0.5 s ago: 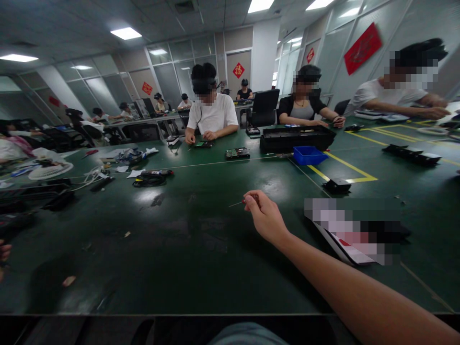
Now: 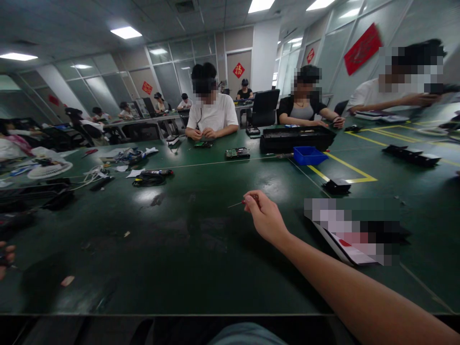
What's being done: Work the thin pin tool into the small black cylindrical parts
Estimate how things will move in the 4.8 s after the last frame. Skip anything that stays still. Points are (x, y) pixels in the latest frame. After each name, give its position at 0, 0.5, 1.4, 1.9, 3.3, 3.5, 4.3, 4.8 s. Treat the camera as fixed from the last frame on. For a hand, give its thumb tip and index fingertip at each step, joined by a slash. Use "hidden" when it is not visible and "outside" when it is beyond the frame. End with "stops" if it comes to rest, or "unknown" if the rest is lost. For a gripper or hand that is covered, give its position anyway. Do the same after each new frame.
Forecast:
small black cylindrical part with silver rim: hidden (28, 232) (188, 192) (225, 208) stops

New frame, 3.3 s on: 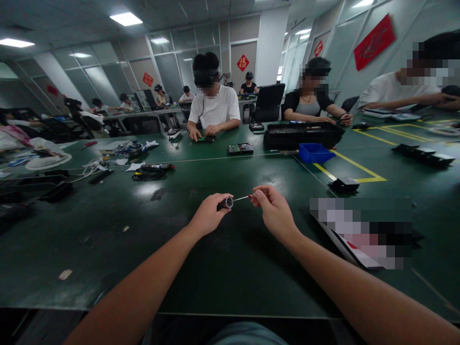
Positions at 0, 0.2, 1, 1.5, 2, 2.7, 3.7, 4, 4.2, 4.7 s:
small black cylindrical part with silver rim: (226, 203) (225, 203) (225, 203) (225, 204) (226, 202) (228, 206) (223, 200) (220, 198) (221, 204) (230, 214)
left hand: (229, 209)/(235, 198) (229, 209)/(234, 198) (229, 209)/(233, 197) (229, 210)/(234, 198) (230, 209)/(235, 196) (230, 211)/(237, 198) (227, 206)/(229, 196) (226, 202)/(226, 191) (232, 206)/(228, 204) (236, 218)/(235, 216)
right hand: (256, 190)/(252, 192) (252, 190)/(251, 198) (251, 191)/(246, 199) (253, 192)/(246, 201) (257, 188)/(253, 191) stops

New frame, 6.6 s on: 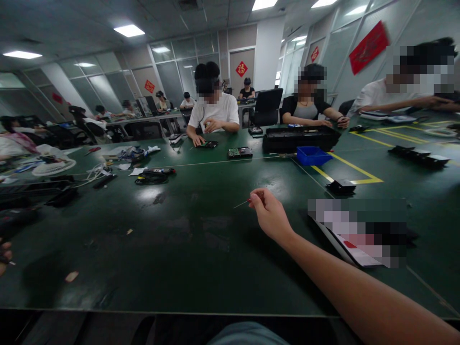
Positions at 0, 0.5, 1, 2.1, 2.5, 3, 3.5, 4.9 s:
small black cylindrical part with silver rim: hidden hidden (88, 202) (222, 208) (224, 210) (225, 206) stops

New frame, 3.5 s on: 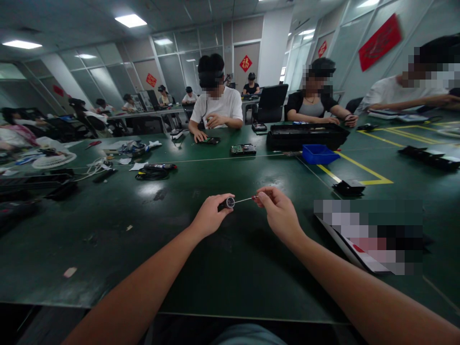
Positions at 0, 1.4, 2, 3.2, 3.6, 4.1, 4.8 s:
right hand: (259, 192)/(256, 193) (250, 200)/(254, 202) (253, 198)/(247, 197) (260, 190)/(258, 195) (258, 190)/(256, 195) (251, 193)/(258, 209) (249, 200)/(248, 201)

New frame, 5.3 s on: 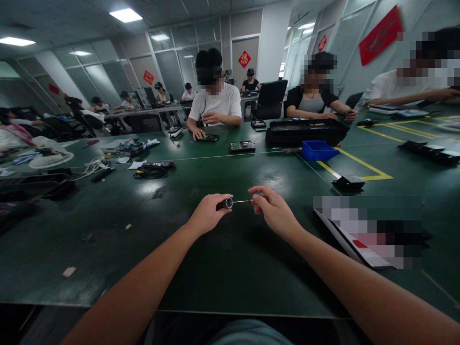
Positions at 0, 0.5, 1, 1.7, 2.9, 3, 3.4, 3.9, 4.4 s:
small black cylindrical part with silver rim: (226, 203) (227, 200) (228, 204) (228, 205) (221, 195) (221, 197) (229, 210) (225, 207) (183, 186)
left hand: (230, 209)/(234, 197) (231, 205)/(234, 191) (231, 209)/(236, 196) (232, 210)/(237, 195) (226, 200)/(227, 187) (228, 200)/(228, 192) (233, 211)/(238, 205) (233, 207)/(234, 206) (182, 177)/(186, 174)
right hand: (253, 194)/(248, 194) (261, 185)/(257, 192) (260, 187)/(257, 193) (255, 189)/(253, 195) (261, 187)/(258, 193) stops

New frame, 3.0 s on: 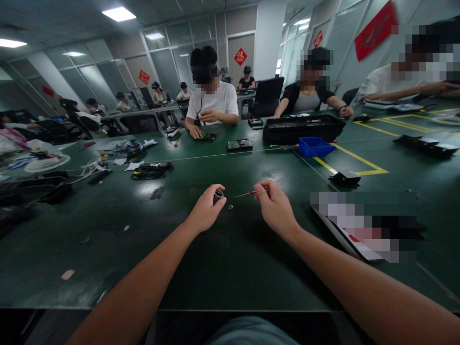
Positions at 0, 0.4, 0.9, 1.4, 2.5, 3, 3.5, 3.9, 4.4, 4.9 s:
thin pin tool with red handle: (250, 193) (249, 193) (249, 194) (249, 193) (244, 197) (244, 197) (244, 198) (245, 198) (246, 197) (243, 202)
small black cylindrical part with silver rim: (218, 196) (227, 209) (223, 206) (180, 186) hidden hidden (40, 217) (123, 185) (207, 191) (221, 199)
left hand: (225, 199)/(225, 190) (231, 209)/(235, 204) (230, 205)/(232, 205) (178, 177)/(182, 174) unknown
right hand: (257, 185)/(254, 190) (257, 185)/(254, 191) (256, 185)/(253, 191) (257, 185)/(253, 191) (251, 189)/(247, 194) (250, 189)/(247, 195) (249, 190)/(246, 195) (250, 189)/(247, 195) (250, 189)/(248, 194) (247, 191)/(246, 199)

